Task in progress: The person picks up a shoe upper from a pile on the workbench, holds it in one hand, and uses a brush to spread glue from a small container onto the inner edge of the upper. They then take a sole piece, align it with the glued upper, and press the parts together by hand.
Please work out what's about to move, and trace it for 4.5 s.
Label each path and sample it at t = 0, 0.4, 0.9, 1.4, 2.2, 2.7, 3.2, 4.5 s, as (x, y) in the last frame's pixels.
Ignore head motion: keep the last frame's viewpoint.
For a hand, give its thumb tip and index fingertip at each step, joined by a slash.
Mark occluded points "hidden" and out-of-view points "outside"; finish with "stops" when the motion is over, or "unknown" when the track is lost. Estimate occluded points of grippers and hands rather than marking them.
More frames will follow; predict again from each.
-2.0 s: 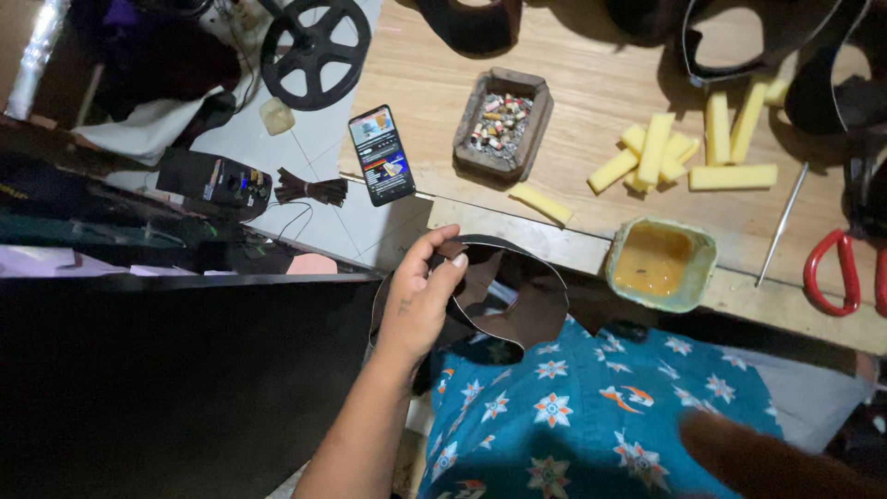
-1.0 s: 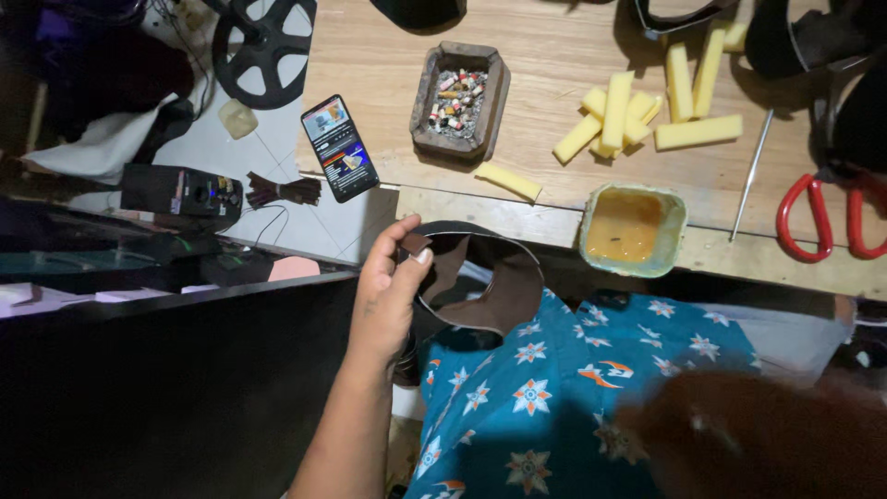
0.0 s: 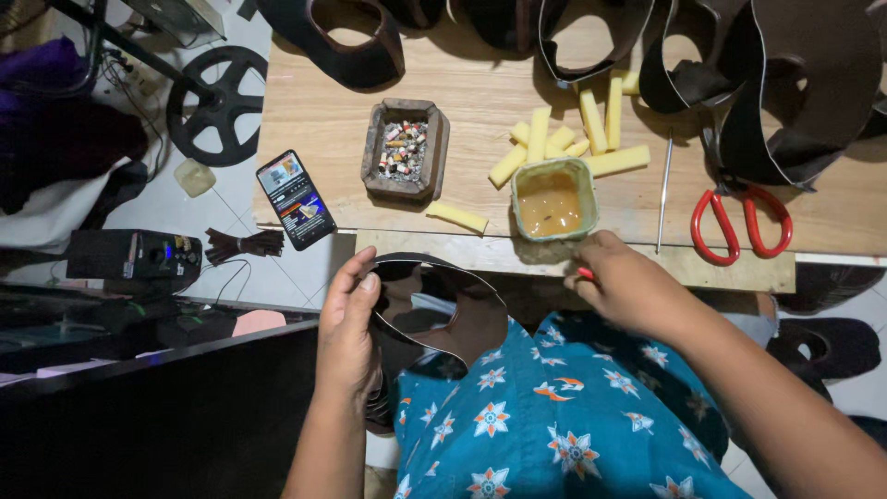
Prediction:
dark leather shoe upper with brown lining: (438, 310) (446, 303) (460, 300) (466, 300) (443, 300) (435, 293) (443, 291) (454, 298)
red-handled glue brush: (585, 273) (595, 200) (564, 212) (572, 232) (468, 292) (467, 303) (579, 199) (494, 303)
left hand: (370, 279)/(375, 251) (381, 271)/(387, 242) (403, 276)/(408, 245) (411, 272)/(416, 242) (415, 267)/(419, 235) (413, 291)/(414, 240) (390, 286)/(386, 237) (424, 273)/(424, 234)
right hand: (562, 277)/(568, 255) (576, 206)/(579, 191) (563, 227)/(550, 202) (584, 259)/(560, 235) (466, 309)/(461, 294) (464, 321)/(454, 305) (571, 207)/(577, 191) (492, 308)/(494, 293)

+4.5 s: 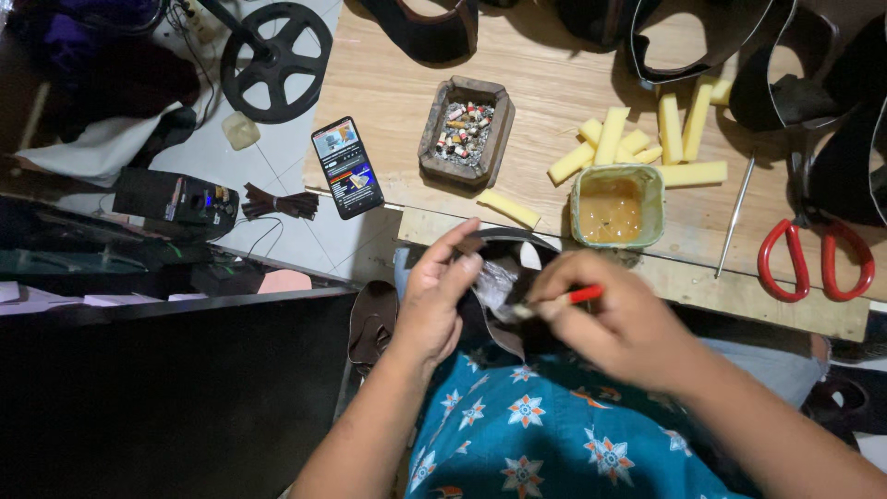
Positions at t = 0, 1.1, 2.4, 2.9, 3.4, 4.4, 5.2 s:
red-handled glue brush: (549, 304) (544, 283) (641, 208) (642, 248) (508, 274) (516, 267) (628, 218)
left hand: (476, 262)/(478, 222) (475, 248)/(479, 222) (433, 247)/(452, 221) (406, 248)/(435, 219) (450, 275)/(469, 220) (453, 273)/(463, 221) (420, 255)/(448, 238)
right hand: (547, 308)/(550, 294) (544, 300)/(543, 282) (625, 213)/(634, 202) (653, 250)/(644, 236) (523, 266)/(505, 266) (536, 263)/(522, 259) (628, 215)/(641, 205)

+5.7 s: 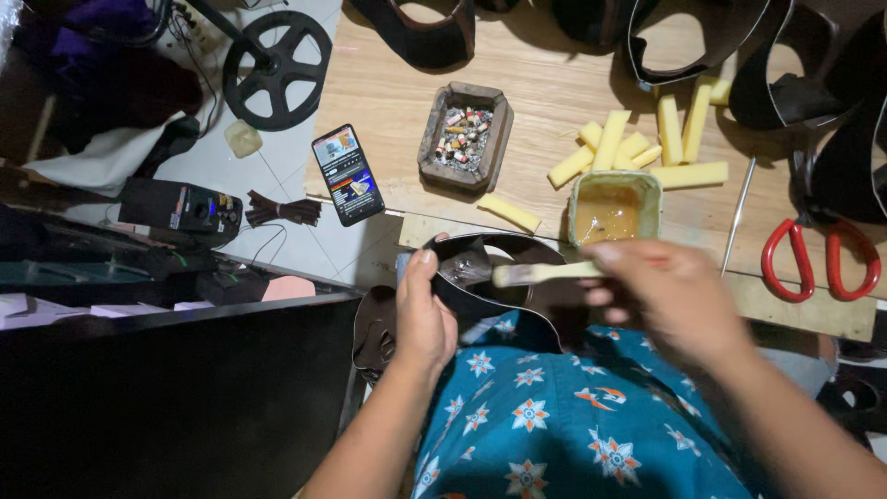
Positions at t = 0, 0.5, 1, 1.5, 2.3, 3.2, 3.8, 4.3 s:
dark leather shoe upper with brown lining: (502, 294) (509, 274) (495, 285) (498, 289) (494, 288) (496, 290) (490, 287) (516, 294)
red-handled glue brush: (575, 270) (498, 270) (503, 271) (503, 282) (502, 268) (520, 250) (546, 267) (632, 225)
left hand: (425, 254)/(445, 235) (468, 265)/(471, 239) (461, 270)/(471, 251) (453, 270)/(459, 246) (470, 277)/(461, 244) (442, 269)/(458, 237) (413, 263)/(431, 225) (395, 241)/(449, 232)
right hand: (609, 253)/(588, 258) (508, 273)/(504, 289) (513, 272)/(507, 277) (518, 280)/(515, 282) (512, 272)/(510, 272) (533, 273)/(526, 260) (574, 308)/(566, 270) (633, 231)/(637, 214)

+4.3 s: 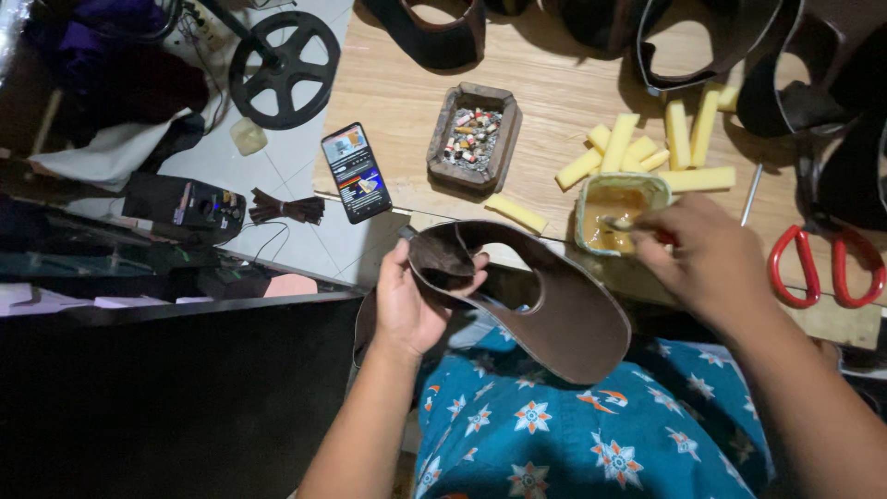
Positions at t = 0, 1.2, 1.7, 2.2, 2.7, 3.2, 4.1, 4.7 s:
dark leather shoe upper with brown lining: (520, 295) (513, 285) (498, 284) (498, 280) (502, 281) (499, 294) (496, 289) (494, 278)
red-handled glue brush: (638, 229) (513, 262) (501, 273) (487, 289) (539, 298) (515, 326) (714, 237) (507, 286)
left hand: (400, 240)/(454, 232) (441, 249)/(471, 221) (445, 251)/(475, 221) (421, 236)/(474, 222) (419, 250)/(461, 219) (457, 268)/(482, 231) (398, 238)/(447, 229) (425, 232)/(478, 238)
right hand: (639, 234)/(643, 218) (539, 269)/(529, 270) (518, 293)/(515, 264) (516, 313)/(507, 289) (559, 314)/(554, 298) (567, 343)/(536, 318) (685, 238)/(696, 231) (517, 305)/(507, 288)

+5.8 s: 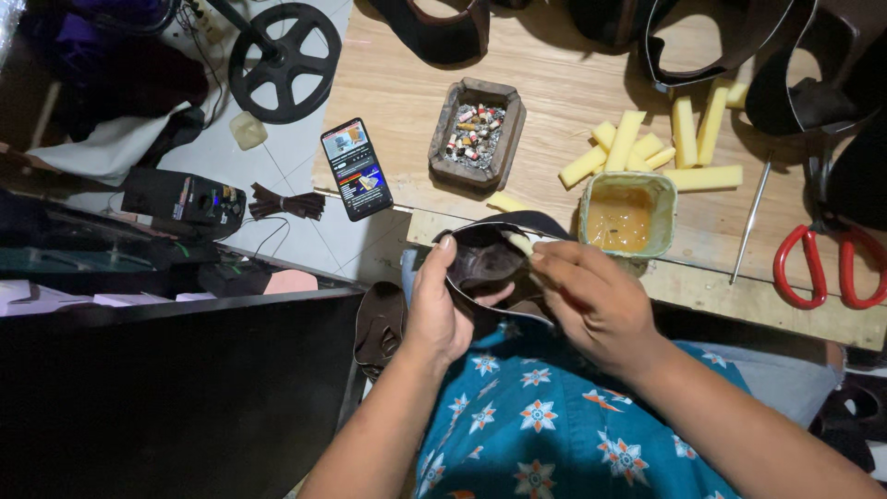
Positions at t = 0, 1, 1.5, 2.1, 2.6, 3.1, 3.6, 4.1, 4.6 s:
dark leather shoe upper with brown lining: (504, 269) (521, 275) (528, 290) (511, 280) (519, 289) (542, 287) (854, 260) outside outside
red-handled glue brush: (527, 247) (535, 302) (610, 291) (572, 289) (601, 243) (645, 285) outside outside outside
left hand: (446, 239)/(479, 234) (484, 269)/(500, 229) (479, 259)/(490, 227) (462, 245)/(476, 230) (456, 245)/(477, 235) (451, 247)/(481, 217) (515, 303)/(537, 266) outside (753, 491)/(799, 463)
right hand: (541, 283)/(537, 259) (533, 319)/(524, 304) (601, 307)/(606, 294) (576, 320)/(574, 300) (603, 298)/(609, 277) (610, 288)/(616, 248) outside outside outside

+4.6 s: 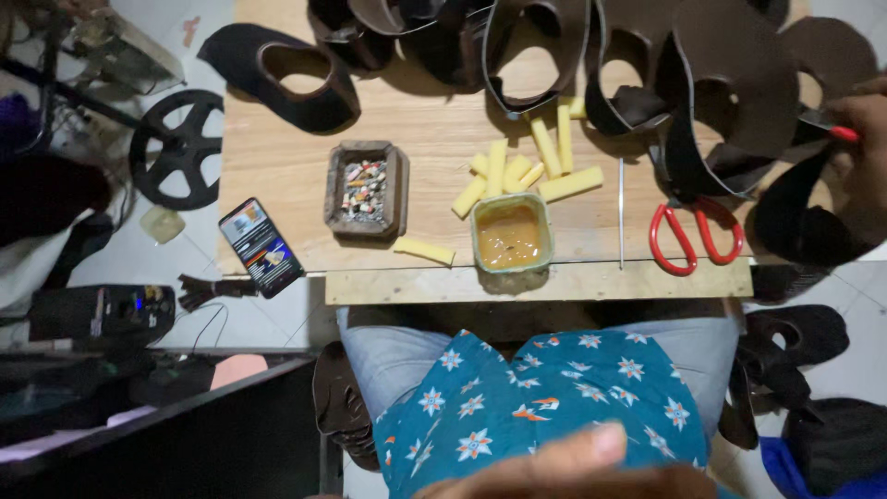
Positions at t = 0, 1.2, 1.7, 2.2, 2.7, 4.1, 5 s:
dark leather shoe upper with brown lining: (815, 211) (793, 211) (793, 211) (793, 211) (793, 211) (793, 211) hidden
red-handled glue brush: (832, 129) (598, 295) (607, 297) (601, 265) (571, 261) (464, 329) (480, 358)
dark leather shoe upper with brown lining: (283, 76) (285, 43) (324, 42) (369, 99) (429, 374) (400, 347) (419, 336)
dark leather shoe upper with brown lining: hidden hidden hidden (295, 74) (337, 82) stops
left hand: (648, 474)/(677, 435) (330, 84)/(315, 66) (360, 103)/(344, 92) (397, 216)/(400, 202) (386, 303)/(399, 291) (362, 303)/(387, 299) (385, 315)/(387, 284)
right hand: (794, 109)/(788, 75) (586, 307)/(591, 263) (588, 310)/(601, 274) (574, 264)/(560, 251) (545, 273)/(531, 275) (426, 367)/(406, 347) (453, 385)/(396, 360)

